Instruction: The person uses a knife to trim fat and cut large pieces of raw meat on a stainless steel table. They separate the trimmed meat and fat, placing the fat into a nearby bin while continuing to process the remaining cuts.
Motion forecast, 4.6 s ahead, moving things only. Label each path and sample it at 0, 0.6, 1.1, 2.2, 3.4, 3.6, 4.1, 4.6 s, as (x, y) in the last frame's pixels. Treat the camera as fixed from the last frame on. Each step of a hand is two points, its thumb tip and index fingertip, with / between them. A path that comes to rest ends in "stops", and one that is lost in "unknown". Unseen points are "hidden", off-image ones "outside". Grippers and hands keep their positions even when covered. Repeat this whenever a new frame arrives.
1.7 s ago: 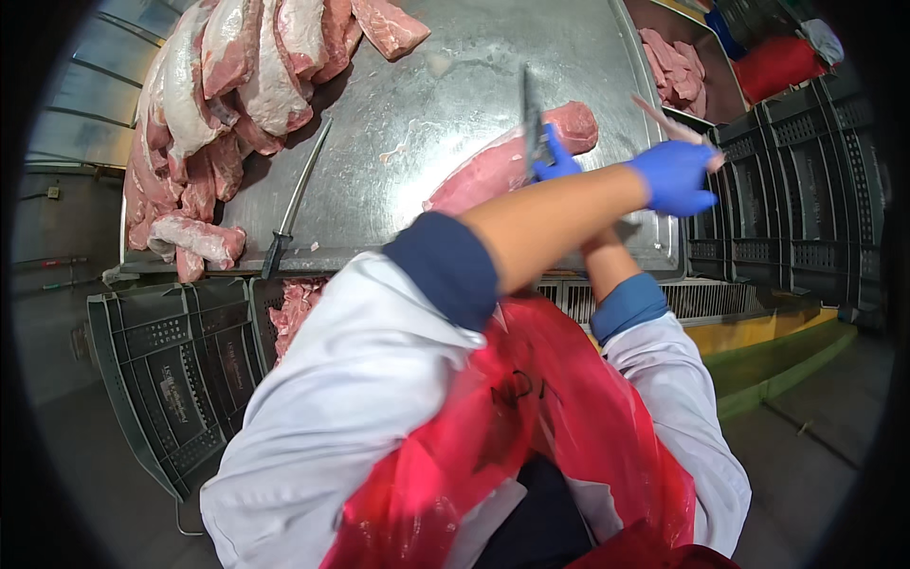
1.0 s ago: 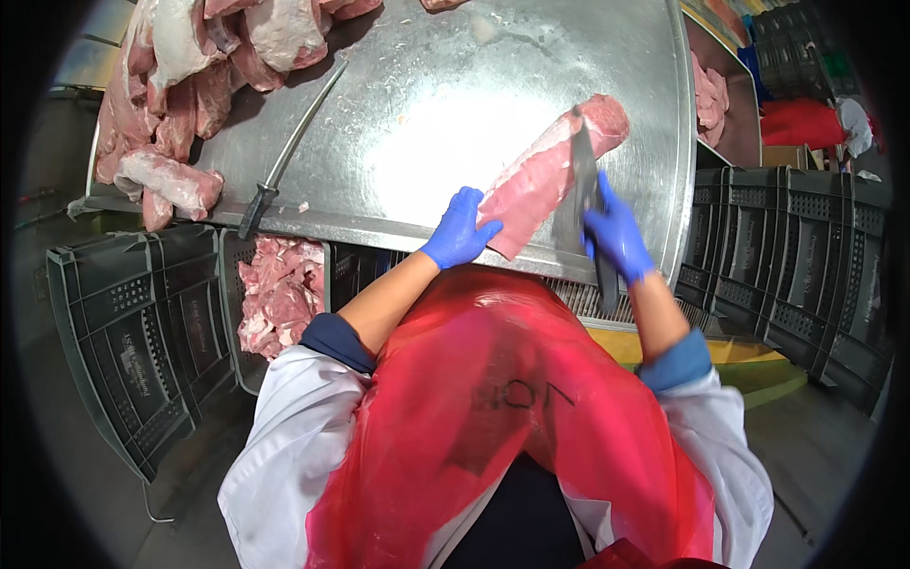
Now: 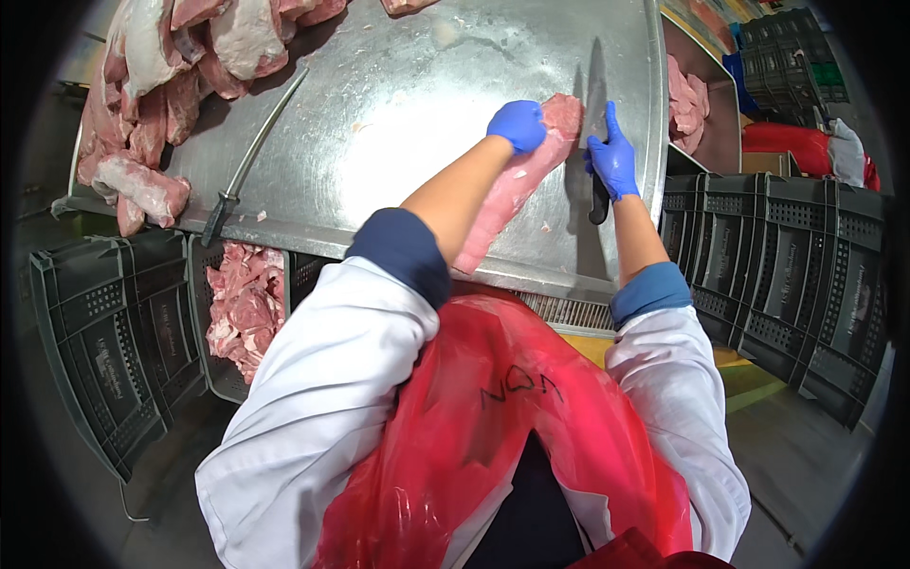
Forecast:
large black-handled knife: (597, 121) (554, 151) (513, 253) (529, 193) (479, 209) (461, 257) (464, 189) (513, 212)
short pink pork loin: (523, 178) (505, 183) (500, 173) (500, 178) (484, 167) (484, 167) (484, 167) (504, 162)
pink meat strip: hidden hidden (509, 137) (505, 144) (491, 142) (418, 131) (207, 282) hidden
left hand: (545, 127)/(536, 122) (537, 117)/(534, 121) (508, 111)/(504, 113) (522, 128)/(516, 132) (517, 96)/(511, 95) (422, 68)/(426, 65) (151, 323)/(150, 309) (453, 193)/(448, 147)
right hand: (592, 140)/(609, 104) (549, 176)/(563, 144) (523, 284)/(542, 235) (529, 214)/(536, 173) (480, 229)/(487, 183) (474, 272)/(465, 217) (479, 218)/(470, 171) (525, 234)/(524, 189)

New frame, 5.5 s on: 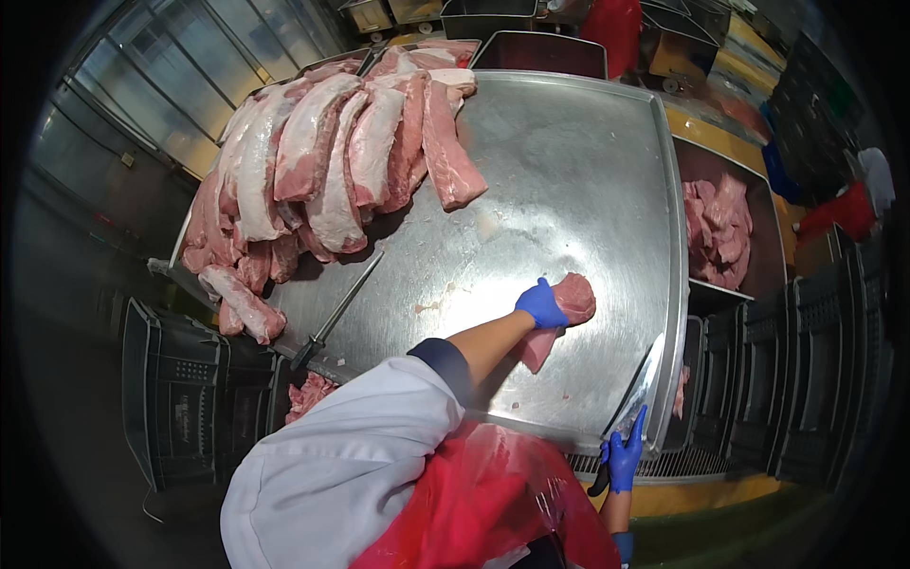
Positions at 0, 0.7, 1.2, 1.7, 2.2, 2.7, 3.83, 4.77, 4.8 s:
large black-handled knife: (630, 405) (640, 384) (641, 380) (634, 369) (636, 357) (652, 339) (630, 331) (662, 390) (665, 385)
long fat-covered pork loin: (445, 147) (444, 139) (444, 146) (475, 147) (528, 286) (544, 354) (544, 354) (550, 355) (550, 358)
left hand: (564, 321)/(545, 288) (471, 162)/(441, 142) (464, 197)/(450, 169) (520, 190)/(506, 177) (458, 352)/(466, 332) (572, 325)/(568, 310) (535, 324)/(538, 311) (606, 329)/(604, 311) (612, 332)/(611, 315)
right hand: (613, 434)/(645, 406) (622, 412)/(650, 388) (624, 407)/(651, 384) (621, 397)/(647, 372) (622, 373)/(634, 361) (636, 352)/(645, 347) (627, 348)/(641, 321) (644, 421)/(667, 388) (649, 411)/(673, 379)

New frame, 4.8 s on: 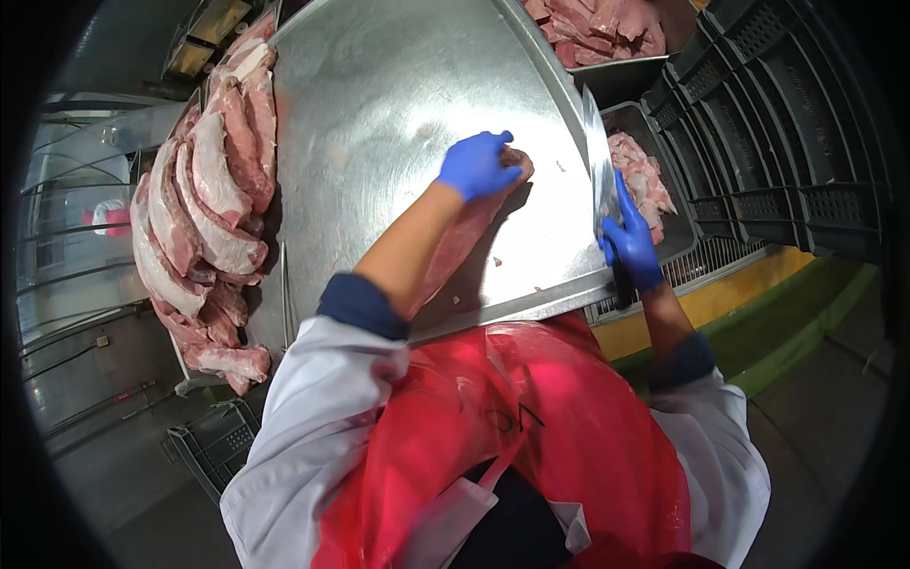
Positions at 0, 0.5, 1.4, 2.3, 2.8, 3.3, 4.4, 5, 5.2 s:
large black-handled knife: (604, 192) (508, 158) (513, 247) (477, 223) (461, 288) (429, 289) (361, 316) (440, 281) (523, 254)
long fat-covered pork loin: (459, 235) (449, 227) (438, 236) stops
long narrow meat strip: hidden hidden (448, 153) (416, 200) (396, 231) (347, 281) (223, 393) (304, 441) hidden
left hand: (504, 170)/(495, 154) (485, 146)/(478, 146) (426, 130)/(424, 135) (447, 175)/(453, 159) (396, 177)/(399, 160) (330, 220)/(334, 191) (148, 371)/(148, 367) (262, 464)/(253, 465) (361, 342)/(333, 321)
right hand: (602, 231)/(612, 181) (519, 196)/(516, 151) (530, 272)/(516, 226) (467, 234)/(461, 193) (466, 296)/(454, 251) (427, 299)/(418, 254) (355, 320)/(350, 283) (445, 302)/(446, 253) (519, 280)/(533, 229)

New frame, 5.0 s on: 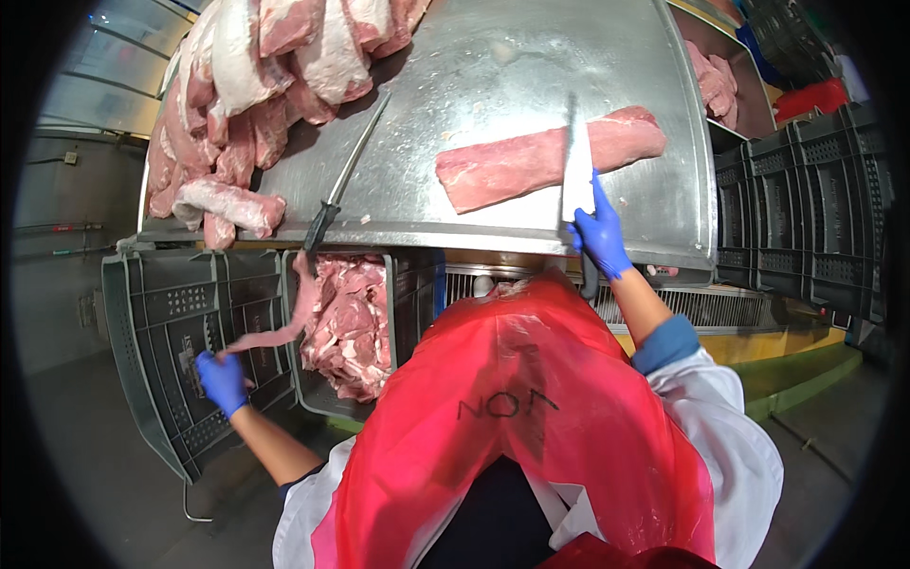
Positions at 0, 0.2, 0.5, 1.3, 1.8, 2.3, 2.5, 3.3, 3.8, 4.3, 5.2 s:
large black-handled knife: (579, 192) (648, 206) (696, 221) (680, 154) (678, 158) (690, 195) (677, 171) (559, 102) (563, 149) (541, 126) (518, 177)
long fat-covered pork loin: (547, 159) (547, 159) (556, 150) (530, 157) (514, 146) (504, 139) (497, 130) (503, 128) (500, 133) (507, 130) (489, 129)
long white fat strip: hidden hidden hidden hidden hidden hidden hidden (540, 90) (528, 89) (522, 85) (506, 105)
left hand: (221, 340)/(206, 337) (449, 222)/(432, 185) (559, 168)/(543, 136) (518, 195)/(527, 142) (565, 150)/(563, 133) (549, 133)/(546, 129) (540, 116)/(535, 112) (544, 95)/(527, 98) (531, 92)/(515, 95) (517, 77)/(513, 86) (544, 59)/(542, 65)
right hand: (577, 213)/(595, 172) (639, 223)/(660, 191) (687, 243)/(708, 216) (678, 162)/(686, 136) (676, 176)/(689, 146) (687, 212)/(701, 184) (673, 191)/(686, 163) (564, 126)/(561, 93) (569, 153)/(561, 117) (544, 134)/(533, 99) (518, 181)/(515, 179)

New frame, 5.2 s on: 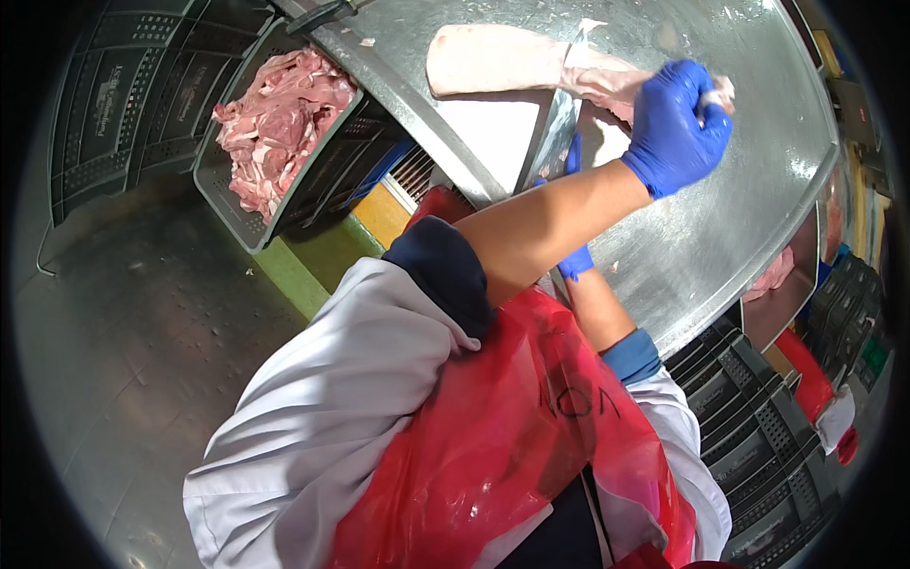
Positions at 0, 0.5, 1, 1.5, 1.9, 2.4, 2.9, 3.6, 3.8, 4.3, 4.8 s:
large black-handled knife: (555, 142) (542, 69) (442, 98) (407, 59) (514, 77) (653, 236) (674, 76) (608, 200) (591, 228) (650, 327) (693, 310)
long fat-covered pork loin: (576, 71) (576, 71) (576, 71) (576, 71) (576, 71) (571, 72) (591, 65) (664, 89) (666, 69) (613, 58) (613, 58)
long white fat strip: (626, 78) (640, 83) (566, 78) (570, 54) (800, 401) hidden hidden hidden hidden hidden hidden
left hand: (717, 97)/(706, 97) (739, 121)/(731, 122) (726, 171)/(719, 168) (808, 280)/(794, 265) unknown
right hand: (551, 146)/(549, 140) (511, 99)/(551, 67) (430, 104)/(468, 72) (384, 86)/(429, 48) (499, 143)/(549, 98) (624, 265)/(663, 240) (659, 87)/(696, 74) (588, 223)/(631, 203) (568, 274)/(609, 242) (623, 371)/(651, 324) (681, 346)/(699, 310)

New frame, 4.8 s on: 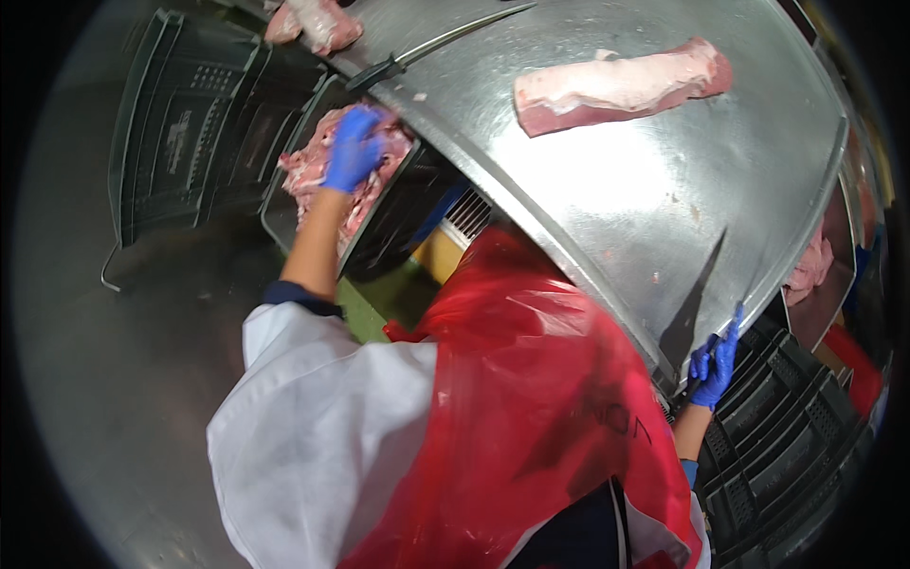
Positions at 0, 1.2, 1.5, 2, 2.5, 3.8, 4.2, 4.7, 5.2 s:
large black-handled knife: (732, 306) (729, 231) (719, 237) (684, 220) (695, 176) (622, 179) (634, 134) (581, 185) (544, 140)
long fat-covered pork loin: (623, 88) (621, 152) (624, 153) (627, 158) (631, 156) (603, 138) stops
long white fat strip: hidden hidden hidden (693, 163) (701, 159) (720, 144) (682, 148) (670, 144) (639, 128)
left hand: (393, 146)/(392, 125) (693, 196)/(695, 173) (702, 180)/(696, 173) (695, 169)/(682, 166) (703, 159)/(691, 155) (724, 136)/(720, 140) (746, 152)/(737, 156) (752, 151)/(742, 155) (765, 152)/(753, 155)
right hand: (724, 340)/(739, 306) (716, 237)/(751, 234) (703, 243)/(738, 238) (678, 231)/(701, 203) (675, 207)/(699, 171) (622, 183)/(632, 155) (608, 170)/(643, 133) (572, 188)/(596, 156) (535, 170)/(557, 141)

